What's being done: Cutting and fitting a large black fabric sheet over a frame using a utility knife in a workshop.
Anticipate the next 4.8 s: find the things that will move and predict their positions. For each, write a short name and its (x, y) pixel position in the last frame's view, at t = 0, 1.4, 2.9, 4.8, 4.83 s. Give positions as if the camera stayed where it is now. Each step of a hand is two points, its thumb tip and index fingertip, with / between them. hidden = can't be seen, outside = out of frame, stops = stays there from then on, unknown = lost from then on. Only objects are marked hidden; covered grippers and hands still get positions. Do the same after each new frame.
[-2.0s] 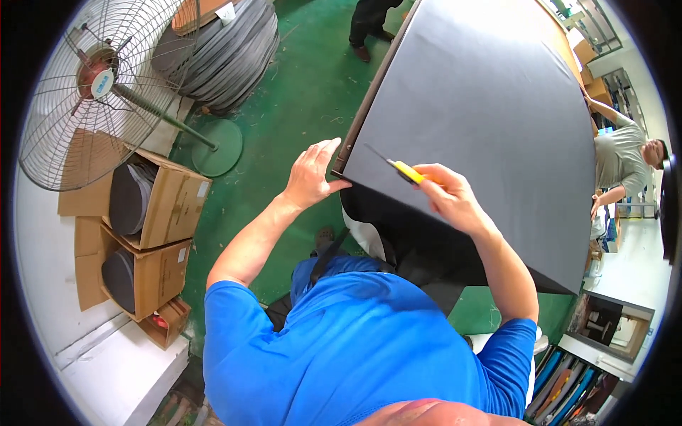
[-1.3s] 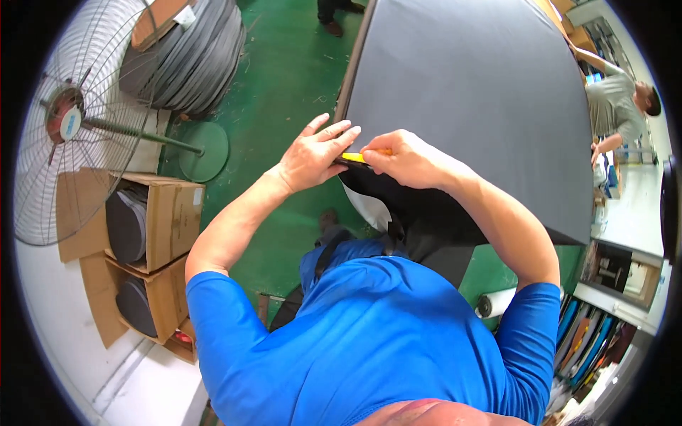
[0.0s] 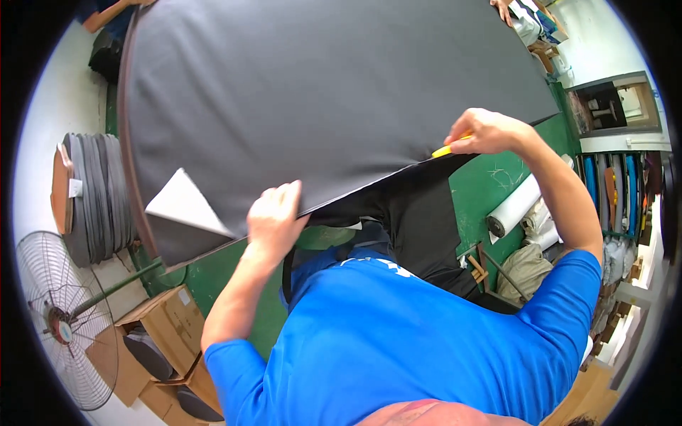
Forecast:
yellow utility knife: (444, 150) (564, 112) (504, 59) (285, 240) (285, 240)
black fabric sheet with white backing: (320, 96) (390, 88) (336, 60) (247, 98) (247, 98)
left hand: (302, 217)/(297, 183) (267, 238)/(266, 206) (296, 223)/(293, 196) (314, 178)/(311, 167) (317, 178)/(313, 170)
right hand: (454, 150)/(453, 144) (570, 114)/(570, 110) (503, 63)/(505, 61) (237, 215)/(220, 212) (247, 209)/(231, 206)

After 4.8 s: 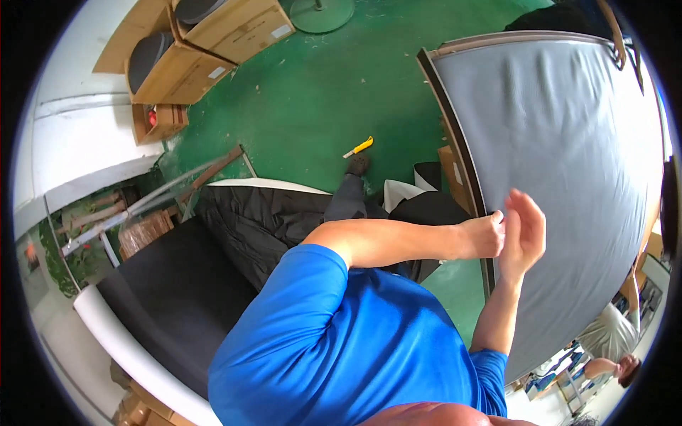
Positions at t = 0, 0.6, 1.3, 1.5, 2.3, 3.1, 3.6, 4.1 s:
yellow utility knife: (361, 146) (361, 146) (361, 146) (354, 154) (363, 154) (505, 329) (502, 136) (509, 147)
black fabric sheet with white backing: (261, 226) (423, 270) (393, 277) (380, 242) (400, 238) (422, 289) (439, 286) (423, 306)
left hand: (493, 239)/(500, 235) (490, 242)/(498, 234) (490, 224)/(507, 223) (509, 224)/(535, 226) (539, 177)/(574, 176) (483, 237)/(490, 236) (476, 249)/(487, 241) (478, 245)/(486, 241)
right hand: (514, 210)/(520, 195) (403, 232)/(408, 232) (336, 187)/(337, 189) (346, 160)/(351, 165) (362, 157)/(364, 165) (502, 332)/(508, 324) (511, 135)/(507, 134) (465, 267)/(460, 263)

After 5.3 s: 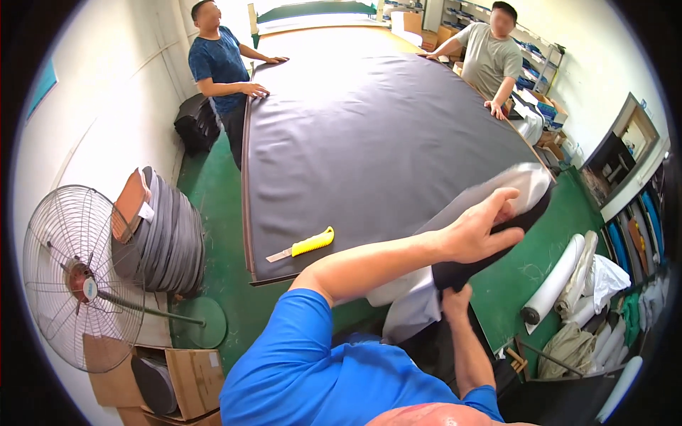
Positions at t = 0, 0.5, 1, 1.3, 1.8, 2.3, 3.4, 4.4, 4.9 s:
yellow utility knife: (307, 245) (307, 245) (307, 245) (307, 245) (307, 245) (307, 245) (307, 245) (303, 243) (479, 160)
black fabric sheet with white backing: (464, 250) (546, 270) (564, 285) (544, 336) (547, 318) (473, 165) (435, 191) (431, 151) (428, 181)
left hand: (512, 236)/(515, 201) (464, 355)/(477, 319) (493, 341)/(496, 343) (544, 336)/(541, 338) (520, 295)/(517, 295) (331, 15)/(329, 21) (380, 200)/(374, 204) (386, 209)/(374, 207) (390, 216)/(393, 217)
right hand: (444, 280)/(446, 270) (623, 150)/(612, 147) (641, 271)/(638, 275) (579, 356)/(573, 359) (608, 293)/(602, 304) (490, 56)/(493, 43) (455, 178)/(453, 165) (313, 246)/(300, 241) (471, 159)/(467, 151)

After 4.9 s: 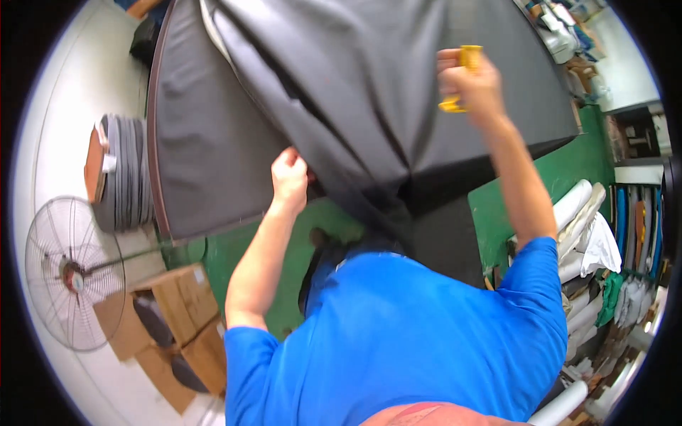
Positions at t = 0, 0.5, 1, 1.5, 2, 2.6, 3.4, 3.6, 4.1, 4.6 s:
yellow utility knife: (465, 77) (537, 177) (540, 197) (552, 171) (560, 153) (594, 135) (560, 134) (527, 128) (482, 129) (479, 134)
black fabric sheet with white backing: (373, 96) (341, 155) (343, 160) (378, 86) (409, 54) (422, 49) (332, 68) (292, 87) (265, 98) (257, 101)
left hand: (305, 150)/(311, 150) (131, 199)/(138, 203) (158, 206)/(155, 215) (177, 245)/(166, 237) (218, 238)/(205, 239) (218, 244)/(208, 244) (195, 240)/(192, 242) (206, 231)/(202, 233) (205, 232)/(207, 237) (180, 222)/(168, 221)
right hand: (448, 72)/(445, 57) (534, 162)/(540, 162) (535, 183)/(538, 183) (550, 160)/(553, 162) (563, 143)/(563, 140) (588, 125)/(589, 128) (551, 121)/(552, 117) (515, 123)/(514, 118) (475, 134)/(476, 129) (469, 135)/(471, 133)

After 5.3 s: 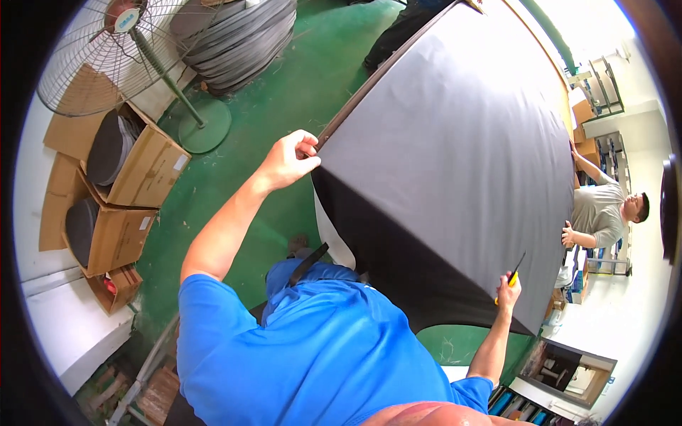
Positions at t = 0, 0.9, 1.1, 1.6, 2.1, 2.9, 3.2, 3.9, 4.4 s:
yellow utility knife: (511, 281) (345, 169) (339, 168) (456, 257) (446, 256) (526, 322) (517, 322) (536, 338) (543, 324)
black fabric sheet with white backing: (458, 170) (435, 157) (436, 158) (434, 169) (455, 187) (480, 231) (467, 225) (455, 222) (480, 224)
long black fabric with white backing: hidden hidden hidden hidden hidden hidden hidden (462, 345) (439, 322)
left hand: (318, 162)/(314, 146) (322, 171)/(317, 122) (321, 170)/(333, 125) (314, 170)/(338, 144) (423, 254)/(445, 229) (397, 236)/(421, 225) (380, 234)/(404, 220) (364, 226)/(388, 209) (388, 235)/(404, 221)
right hand: (504, 276)/(506, 273) (341, 173)/(345, 170) (333, 163)/(338, 172) (451, 251)/(453, 258) (452, 258)/(453, 259) (529, 323)/(528, 325) (520, 324)/(521, 325) (537, 339)/(539, 340) (543, 320)/(540, 321)

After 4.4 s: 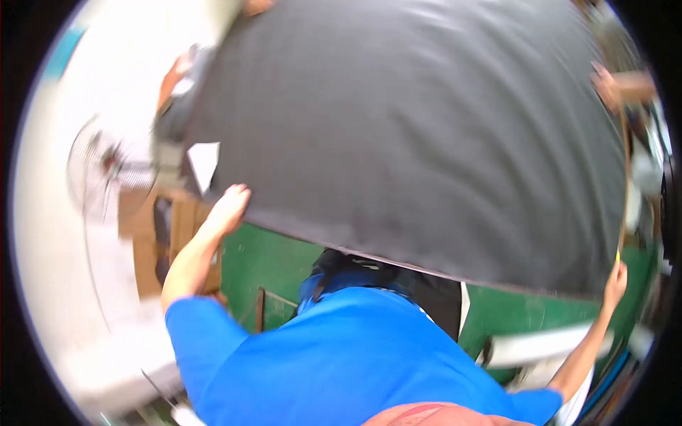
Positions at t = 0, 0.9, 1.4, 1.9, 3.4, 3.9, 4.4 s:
yellow utility knife: (618, 260) (226, 155) (181, 195) (194, 192) (199, 190) stops
black fabric sheet with white backing: (410, 138) (252, 103) (189, 134) (203, 135) (396, 67) stops
long black fabric with white backing: (410, 288) (373, 243) (381, 246) (373, 246) (378, 265) (374, 244) (379, 241)
left hand: (236, 216)/(243, 198) (256, 210)/(255, 202) (264, 210)/(273, 199) (248, 190)/(250, 195) (263, 206)/(260, 198) (257, 226)/(254, 217) (239, 306)/(237, 298)
right hand: (615, 253)/(613, 254) (221, 147)/(231, 149) (177, 190)/(185, 193) (193, 195)/(197, 186) (212, 233)/(207, 226) (279, 223)/(285, 217) (307, 259)/(324, 249)

